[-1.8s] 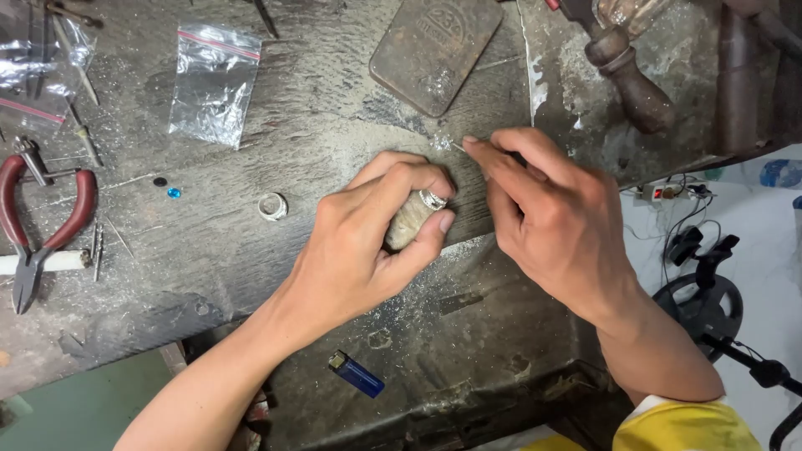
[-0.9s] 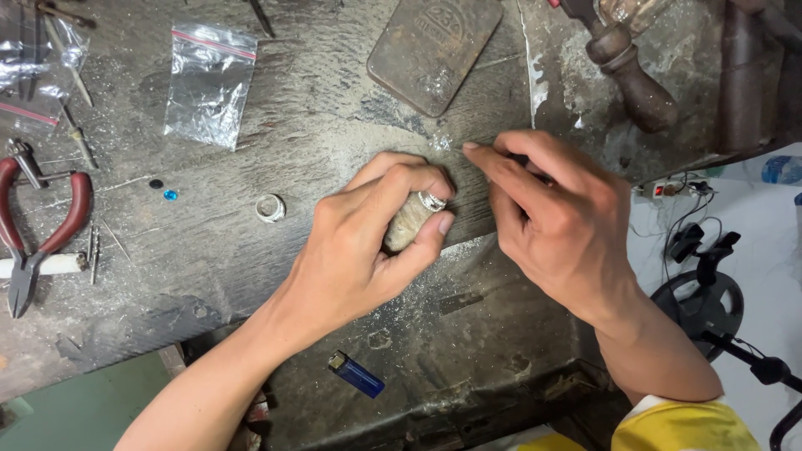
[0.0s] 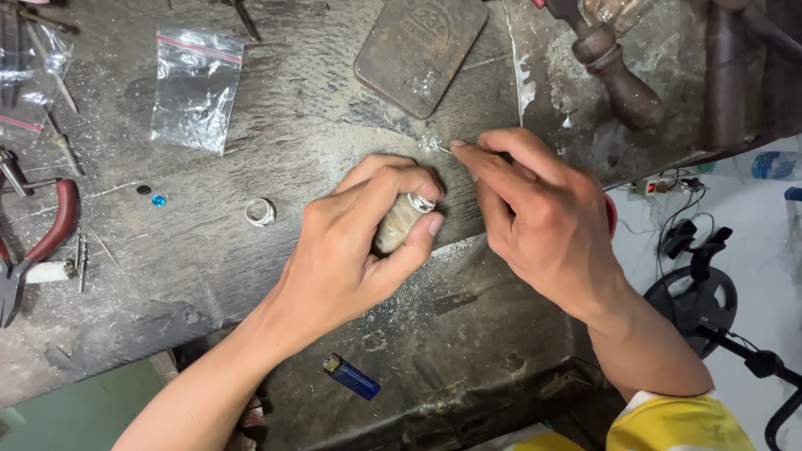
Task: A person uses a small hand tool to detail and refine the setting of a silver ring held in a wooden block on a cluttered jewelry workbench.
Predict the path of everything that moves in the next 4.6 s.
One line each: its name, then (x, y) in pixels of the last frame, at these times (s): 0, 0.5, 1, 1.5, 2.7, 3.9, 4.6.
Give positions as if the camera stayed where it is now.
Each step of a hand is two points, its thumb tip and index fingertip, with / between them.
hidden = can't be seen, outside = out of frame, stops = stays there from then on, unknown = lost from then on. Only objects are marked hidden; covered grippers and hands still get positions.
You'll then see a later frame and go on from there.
thin pointed tool with slim reddish handle: (501, 158) (502, 160) (513, 198) (490, 228) (485, 232) stops
left hand: (437, 215)/(431, 199) (437, 213)/(431, 197) (423, 205)/(432, 198) (428, 216)/(430, 199) stops
right hand: (480, 169)/(461, 145) (481, 165)/(462, 140) (502, 187)/(481, 172) (479, 218)/(460, 203) (474, 208)/(448, 200) (479, 209)/(452, 202) (473, 219)/(448, 206)

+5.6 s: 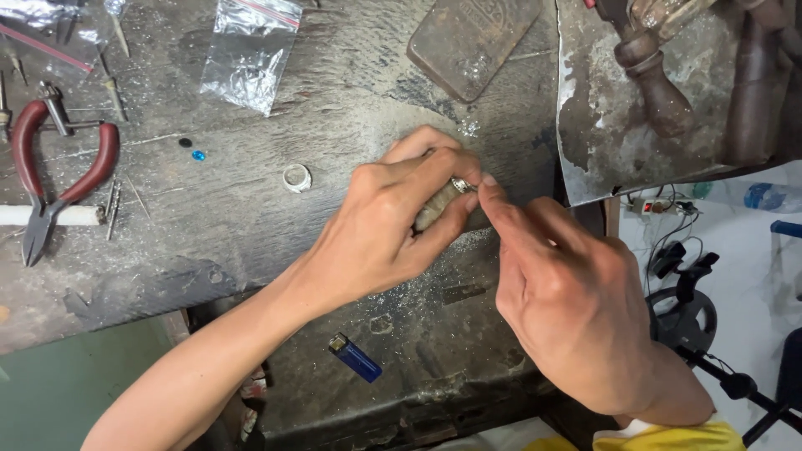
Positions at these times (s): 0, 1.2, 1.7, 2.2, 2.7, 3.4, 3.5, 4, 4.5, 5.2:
thin pointed tool with slim reddish handle: (515, 223) (520, 226) (517, 226) (516, 227) (544, 211) (547, 174) stops
right hand: (500, 231)/(486, 184) (512, 214)/(488, 185) (507, 214)/(483, 185) (502, 229)/(483, 181) (507, 203)/(509, 182) (537, 177)/(514, 152) (536, 176)/(516, 148) (541, 166)/(510, 157) (529, 180)/(511, 161) (533, 180)/(511, 156)

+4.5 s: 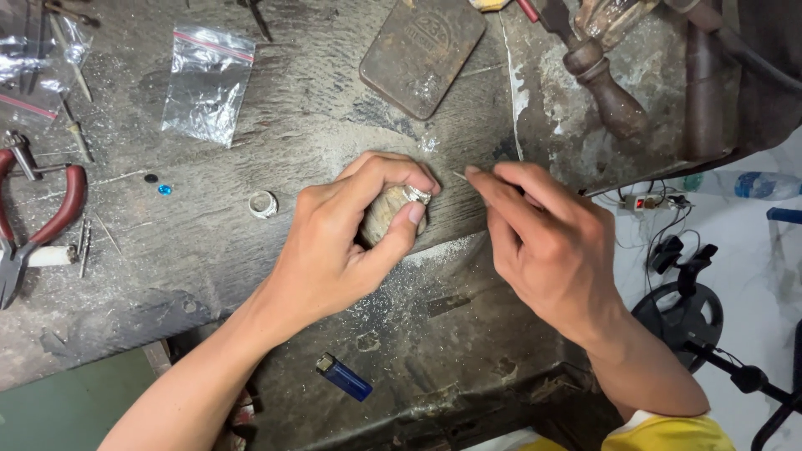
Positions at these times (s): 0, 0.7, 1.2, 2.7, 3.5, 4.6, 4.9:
thin pointed tool with slim reddish handle: (508, 189) (507, 185) (507, 186) (477, 225) (475, 229) (476, 236) (475, 226)
right hand: (491, 191)/(471, 173) (496, 190)/(471, 168) (496, 186)/(472, 170) (468, 206)/(444, 196) (464, 214)/(442, 199) (460, 233)/(445, 204) (448, 218)/(449, 197)

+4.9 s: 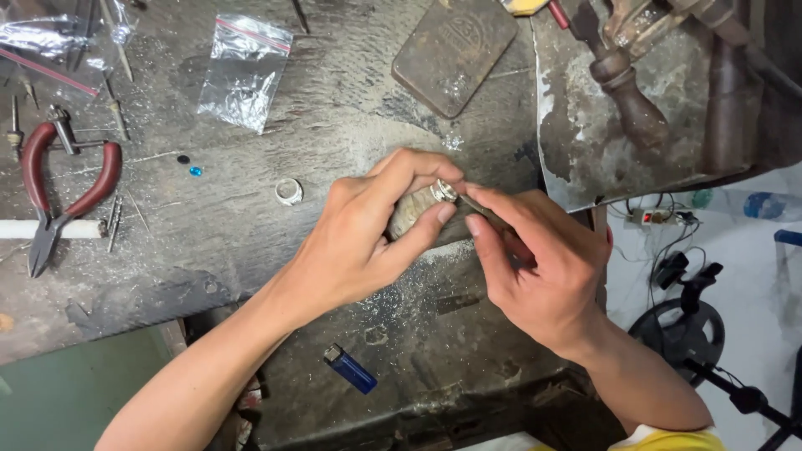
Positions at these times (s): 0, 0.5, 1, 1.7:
thin pointed tool with slim reddish handle: (497, 223) (497, 211) (497, 213) (553, 173)
right hand: (471, 213)/(473, 193) (472, 202)/(473, 185) (472, 209)/(477, 188) (531, 143)/(507, 141)

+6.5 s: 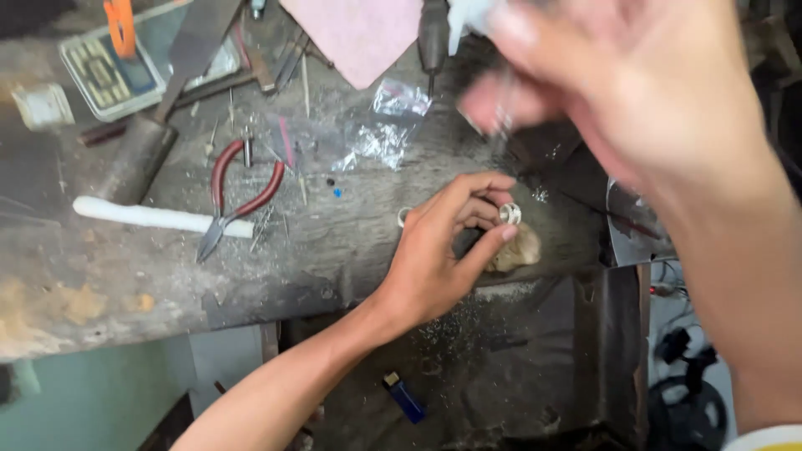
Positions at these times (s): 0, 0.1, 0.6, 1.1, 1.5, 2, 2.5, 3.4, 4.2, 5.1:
silver ring with detailed setting: (510, 214) (512, 216) (518, 222) (529, 224) (527, 225) stops
steel setting tool with wooden handle: (506, 94) (616, 125) (589, 268) (571, 290) (588, 279) (579, 268) (575, 267) (571, 266) (569, 267) (563, 268)
left hand: (513, 231)/(508, 185) (515, 231)/(518, 204) (517, 234)/(521, 208) (520, 228)/(533, 224) (523, 232)/(527, 228) (520, 232)/(516, 234) (516, 231)/(503, 238) stops
right hand: (499, 27)/outside (603, 119)/(636, 83) (559, 268)/(606, 249) (551, 290)/(547, 256) (561, 262)/(553, 240) (549, 246)/(542, 232) (546, 244)/(541, 231) (547, 242)/(540, 234) (546, 244)/(539, 236) (542, 244)/(540, 244)

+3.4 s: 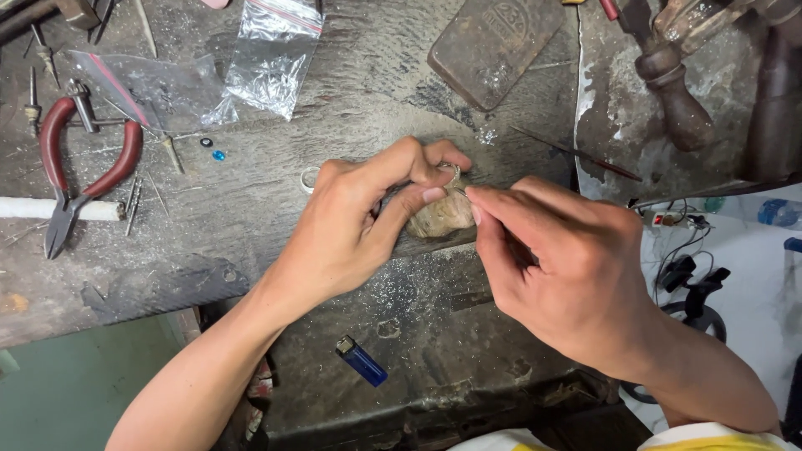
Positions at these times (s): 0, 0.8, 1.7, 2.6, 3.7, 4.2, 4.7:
left hand: (428, 180)/(418, 195) (426, 184)/(418, 193) (423, 183)/(416, 194) (410, 192)/(417, 199) (415, 189)/(408, 204) (420, 191)/(417, 203) (424, 192)/(421, 204)
right hand: (480, 201)/(471, 191) (481, 203)/(471, 193) (478, 203)/(474, 204) (477, 202)/(483, 216) (484, 199)/(482, 211) (481, 200)/(476, 209) (478, 204)/(476, 216)

